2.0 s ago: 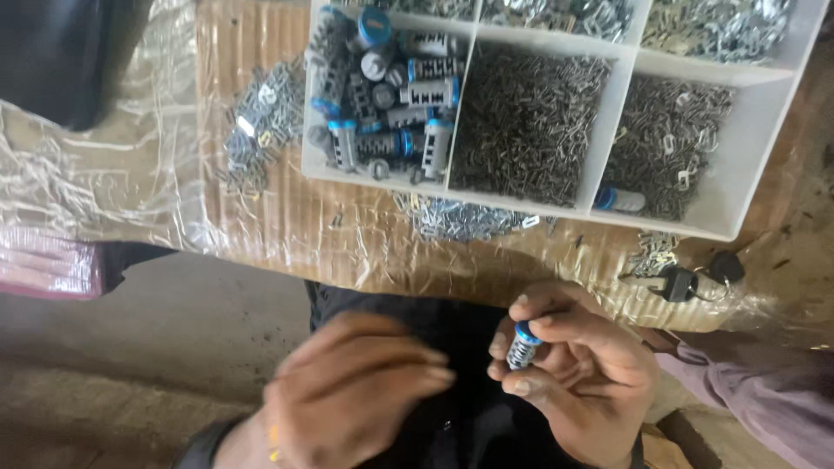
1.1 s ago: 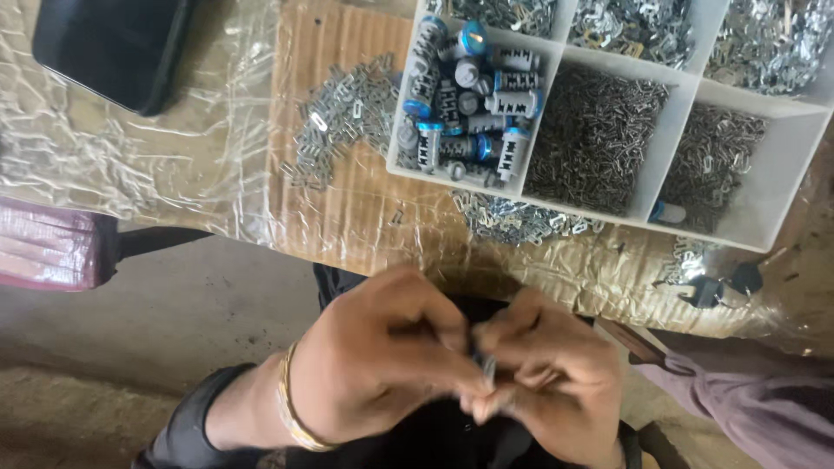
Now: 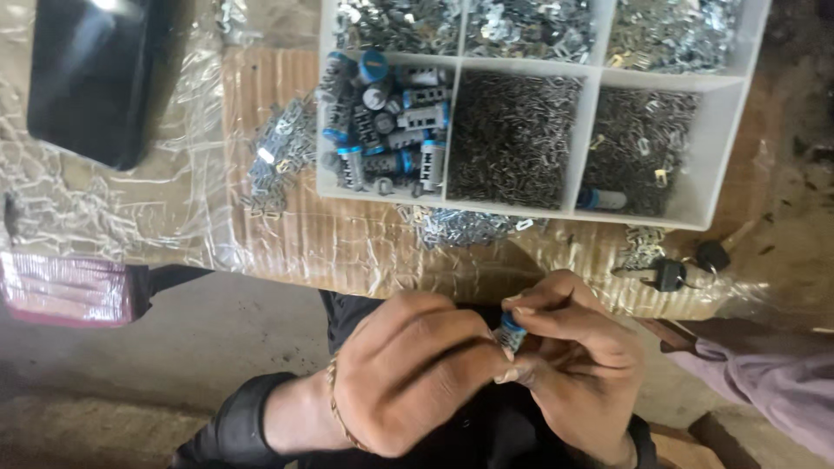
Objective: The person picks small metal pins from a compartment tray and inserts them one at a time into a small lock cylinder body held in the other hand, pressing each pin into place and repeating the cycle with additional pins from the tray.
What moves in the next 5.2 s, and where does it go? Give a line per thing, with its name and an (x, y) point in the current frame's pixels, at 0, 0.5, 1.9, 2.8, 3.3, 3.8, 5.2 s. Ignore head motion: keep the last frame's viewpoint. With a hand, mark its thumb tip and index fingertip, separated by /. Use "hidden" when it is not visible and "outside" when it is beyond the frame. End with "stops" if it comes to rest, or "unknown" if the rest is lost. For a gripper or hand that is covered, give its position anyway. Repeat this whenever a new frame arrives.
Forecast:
grey lock cylinder with blue cap: (509, 336) (656, 358) hidden hidden hidden hidden hidden
grey lock cylinder with blue cap: (602, 199) (602, 199) hidden hidden (624, 158) (644, 112) (603, 161)
left hand: (481, 367)/(489, 347) (579, 353)/(613, 312) (296, 123)/(314, 58) (510, 140)/(507, 130) (507, 141)/(503, 133) (528, 143)/(521, 132) (590, 147)/(571, 141)
right hand: (505, 362)/(516, 316) (660, 393)/(661, 343) (582, 242)/(590, 201) (619, 183)/(589, 166) (648, 174)/(609, 139) (618, 159)/(642, 90) (571, 193)/(616, 155)

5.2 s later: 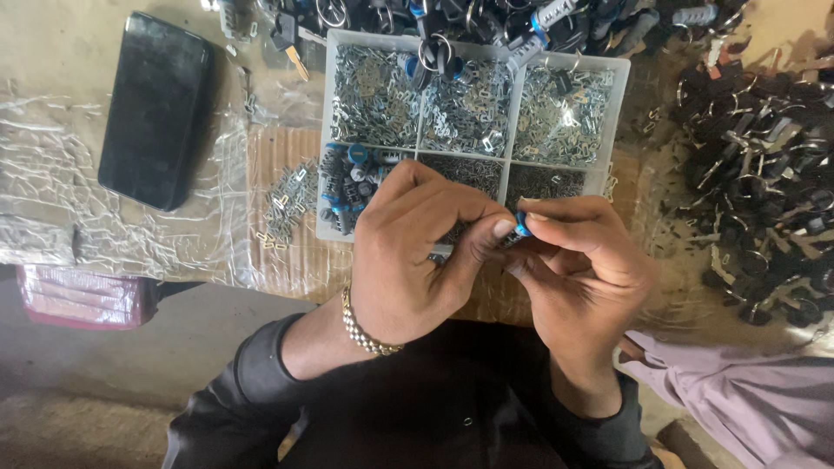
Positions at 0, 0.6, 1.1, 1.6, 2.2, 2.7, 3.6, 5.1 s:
grey lock cylinder with blue cap: (516, 231) (605, 200) (521, 227) (514, 224) (515, 230) (528, 219) (516, 235) (512, 230)
left hand: (507, 221)/(494, 217) (474, 203)/(466, 193) (490, 227)/(495, 209) (489, 220)/(478, 199) (499, 226)/(470, 216) (475, 214)/(481, 189) (500, 245)/(475, 228) (498, 221)/(473, 212)
right hand: (507, 243)/(533, 221) (575, 209)/(620, 177) (507, 241)/(538, 217) (507, 238)/(529, 216) (504, 239)/(529, 229) (512, 241)/(546, 208) (503, 253)/(532, 235) (493, 249)/(531, 217)

